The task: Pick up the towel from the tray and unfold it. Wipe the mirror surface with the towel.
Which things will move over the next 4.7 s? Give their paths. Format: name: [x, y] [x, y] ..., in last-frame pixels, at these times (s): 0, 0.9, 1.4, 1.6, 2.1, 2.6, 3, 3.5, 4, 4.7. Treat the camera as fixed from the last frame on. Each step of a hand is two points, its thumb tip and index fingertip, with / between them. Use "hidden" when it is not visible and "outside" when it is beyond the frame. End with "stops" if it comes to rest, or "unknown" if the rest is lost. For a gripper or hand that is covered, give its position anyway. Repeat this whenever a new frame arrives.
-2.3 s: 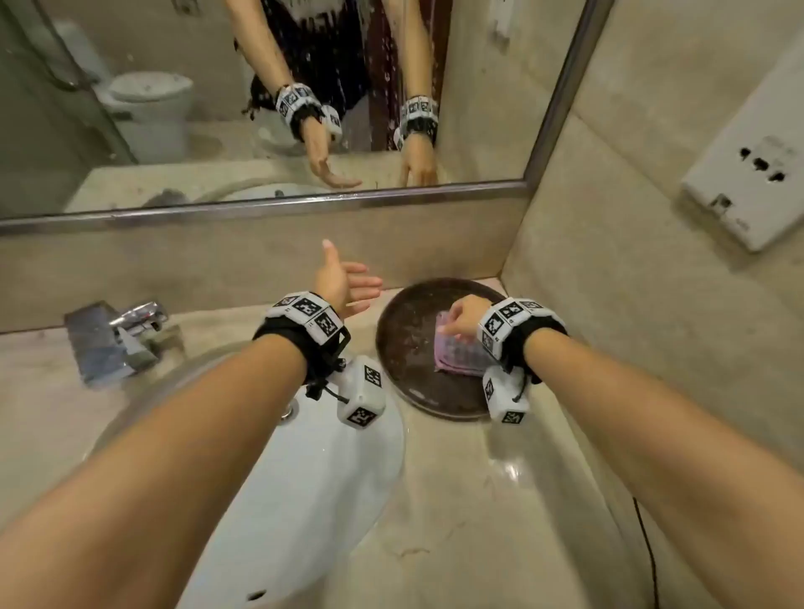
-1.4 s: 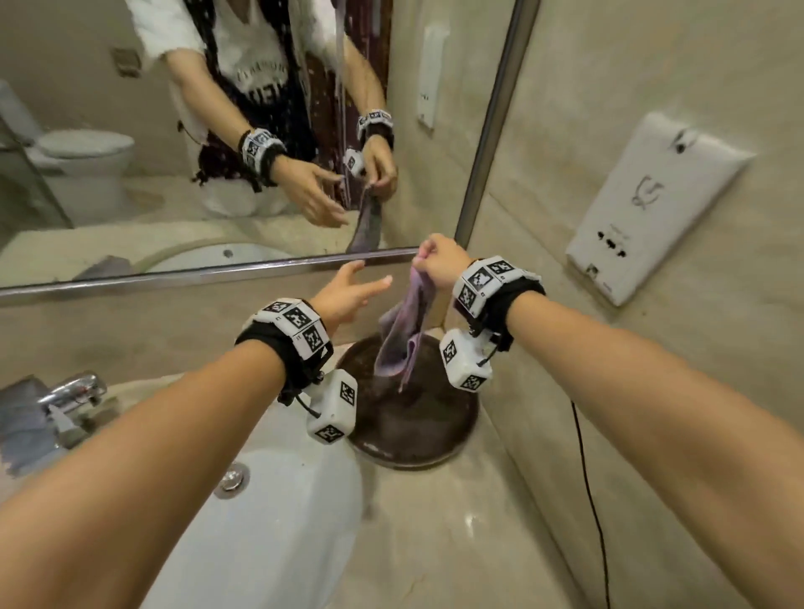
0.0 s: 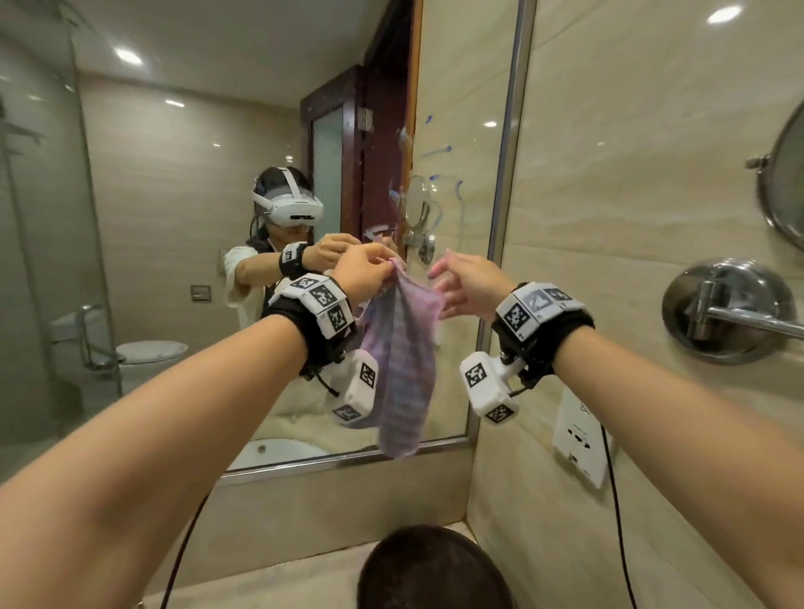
purple and gray towel: [402, 358] [395, 328] [394, 194] [390, 175] [400, 167] [461, 192] [388, 180] [448, 184] [413, 209] [395, 247]
left hand: [391, 265]/[402, 270] [371, 255]/[390, 258] [369, 143]/[380, 146] [361, 146]/[364, 145] [351, 165]/[348, 124] [348, 179]/[338, 147] [337, 194]/[331, 163] [334, 211]/[329, 180] [332, 221]/[330, 185] [334, 231]/[334, 202]
right hand: [441, 254]/[433, 277] [429, 261]/[440, 263] [426, 129]/[423, 119] [401, 129]/[409, 93] [374, 146]/[397, 103] [436, 163]/[469, 132] [362, 167]/[373, 122] [421, 154]/[448, 119] [387, 187]/[414, 150] [365, 247]/[376, 200]

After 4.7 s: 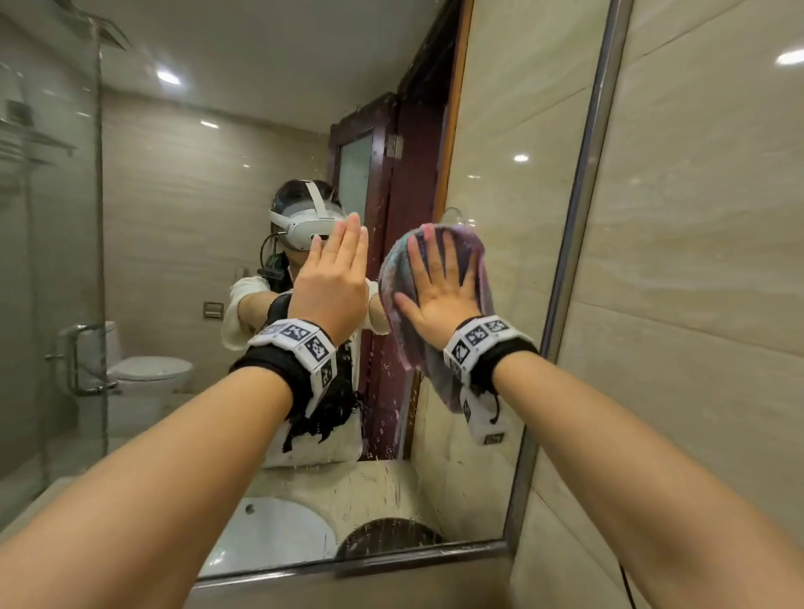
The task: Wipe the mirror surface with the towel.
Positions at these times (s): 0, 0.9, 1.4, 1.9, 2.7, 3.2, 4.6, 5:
purple and gray towel: [433, 299] [433, 325] [494, 327] [510, 278] [517, 217] [498, 350] [416, 420] [481, 410]
left hand: [356, 275]/[360, 237] [362, 303]/[367, 269] [361, 302]/[365, 265] [357, 301]/[364, 264] [359, 301]/[366, 265] [365, 307]/[366, 267] [351, 406]/[358, 378] [345, 409]/[358, 378]
right hand: [394, 297]/[414, 238] [397, 326]/[403, 267] [465, 294]/[515, 258] [480, 241]/[530, 203] [489, 173]/[541, 139] [469, 315]/[523, 281] [381, 435]/[388, 380] [463, 377]/[508, 362]

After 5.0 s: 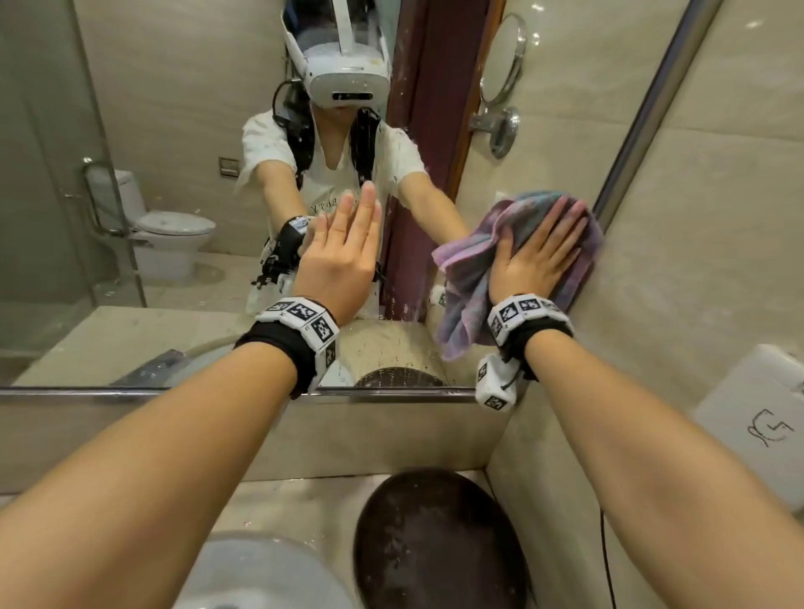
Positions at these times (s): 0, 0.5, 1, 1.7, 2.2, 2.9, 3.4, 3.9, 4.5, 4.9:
purple and gray towel: [513, 261] [439, 288] [473, 334] [397, 359] [372, 352] [489, 426] [381, 405] [426, 428] [469, 415] [373, 373]
left hand: [361, 238]/[377, 210] [369, 240]/[375, 198] [360, 331]/[361, 265] [320, 382]/[321, 320] [313, 373]/[309, 319] [387, 410]/[395, 354] [341, 420]/[342, 362] [342, 419]/[347, 358] [370, 421]/[373, 361] [247, 406]/[241, 341]
right hand: [499, 219]/[554, 210] [387, 301]/[414, 243] [451, 327]/[478, 280] [383, 375]/[374, 328] [356, 368]/[344, 323] [496, 421]/[500, 381] [373, 436]/[367, 391] [442, 440]/[441, 386] [449, 434]/[461, 381] [356, 378]/[355, 327]

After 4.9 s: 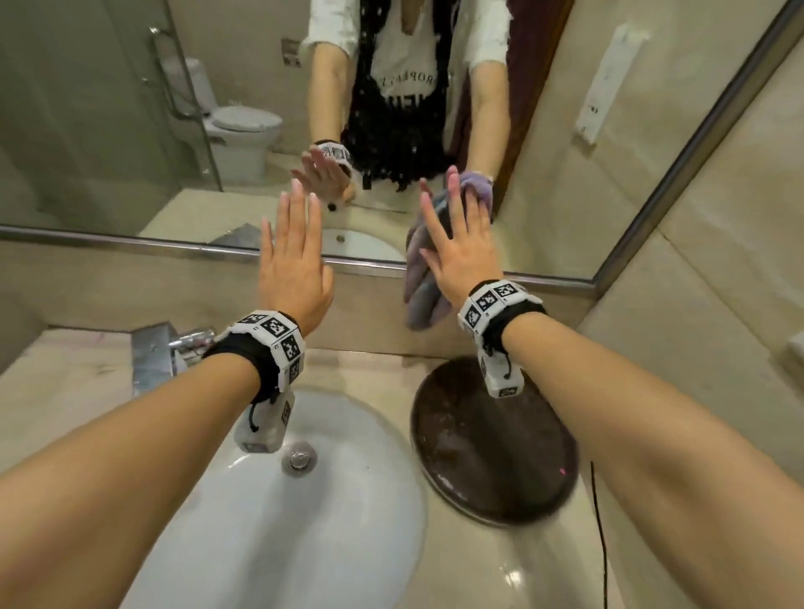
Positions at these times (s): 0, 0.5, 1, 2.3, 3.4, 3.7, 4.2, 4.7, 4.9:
purple and gray towel: [442, 249] [366, 228] [305, 112] [174, 198] outside outside outside outside outside
left hand: [318, 266]/[310, 196] [234, 200]/[202, 127] [175, 149]/[121, 67] outside unknown
right hand: [424, 253]/[426, 196] [351, 250]/[321, 195] [278, 87]/[249, 16] [157, 198]/[115, 155] outside unknown

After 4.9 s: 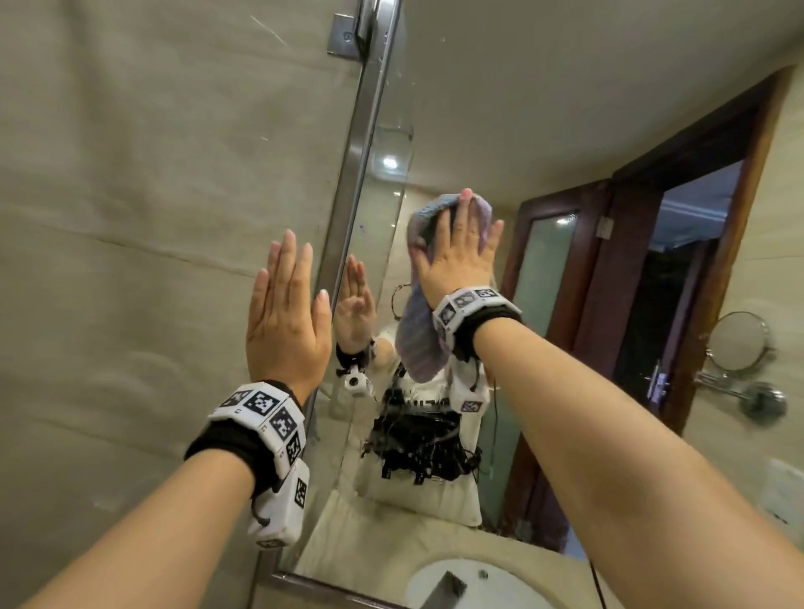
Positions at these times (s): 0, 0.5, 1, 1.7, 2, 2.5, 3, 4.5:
purple and gray towel: [437, 276] [389, 260] [372, 267] [492, 298] [397, 310] [426, 349] [454, 411] [357, 534]
left hand: [318, 288]/[300, 240] [315, 285]/[298, 239] [312, 288]/[298, 242] [313, 290]/[297, 244] [314, 303]/[296, 258] [316, 311]/[303, 265] [301, 377]/[291, 334] [268, 529]/[266, 484]
right hand: [414, 245]/[445, 204] [371, 236]/[374, 196] [348, 247]/[354, 206] [477, 270]/[518, 238] [374, 285]/[398, 243] [413, 333]/[418, 290] [429, 394]/[454, 352] [331, 535]/[327, 491]

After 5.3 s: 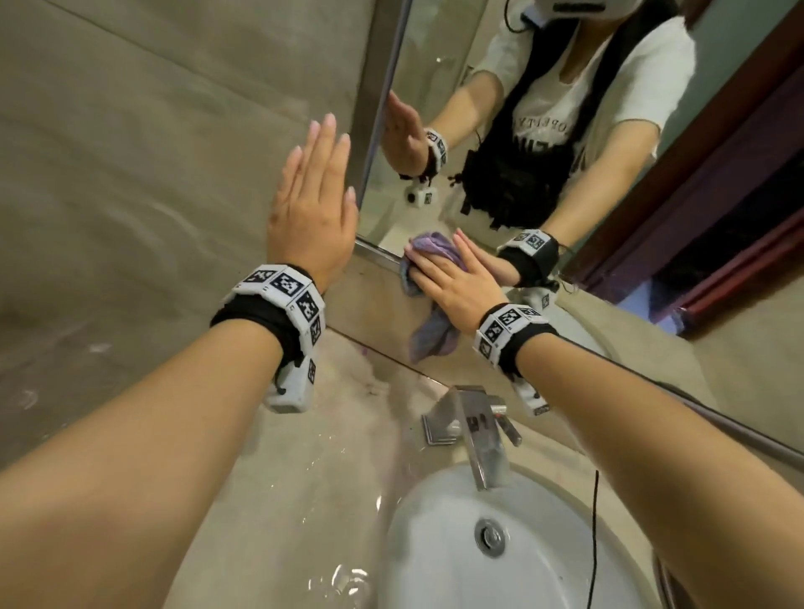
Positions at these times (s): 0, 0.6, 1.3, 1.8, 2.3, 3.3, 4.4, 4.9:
purple and gray towel: [435, 286] [640, 312] [663, 362] [721, 230] [637, 292] outside outside hidden
left hand: [344, 187]/[337, 134] [479, 248]/[488, 200] [534, 292]/[550, 241] [587, 274]/[601, 213] [537, 257]/[549, 200] outside unknown
right hand: [420, 302]/[406, 261] [627, 304]/[624, 264] [637, 355]/[637, 312] [704, 213]/[754, 147] [634, 294]/[622, 252] outside unknown

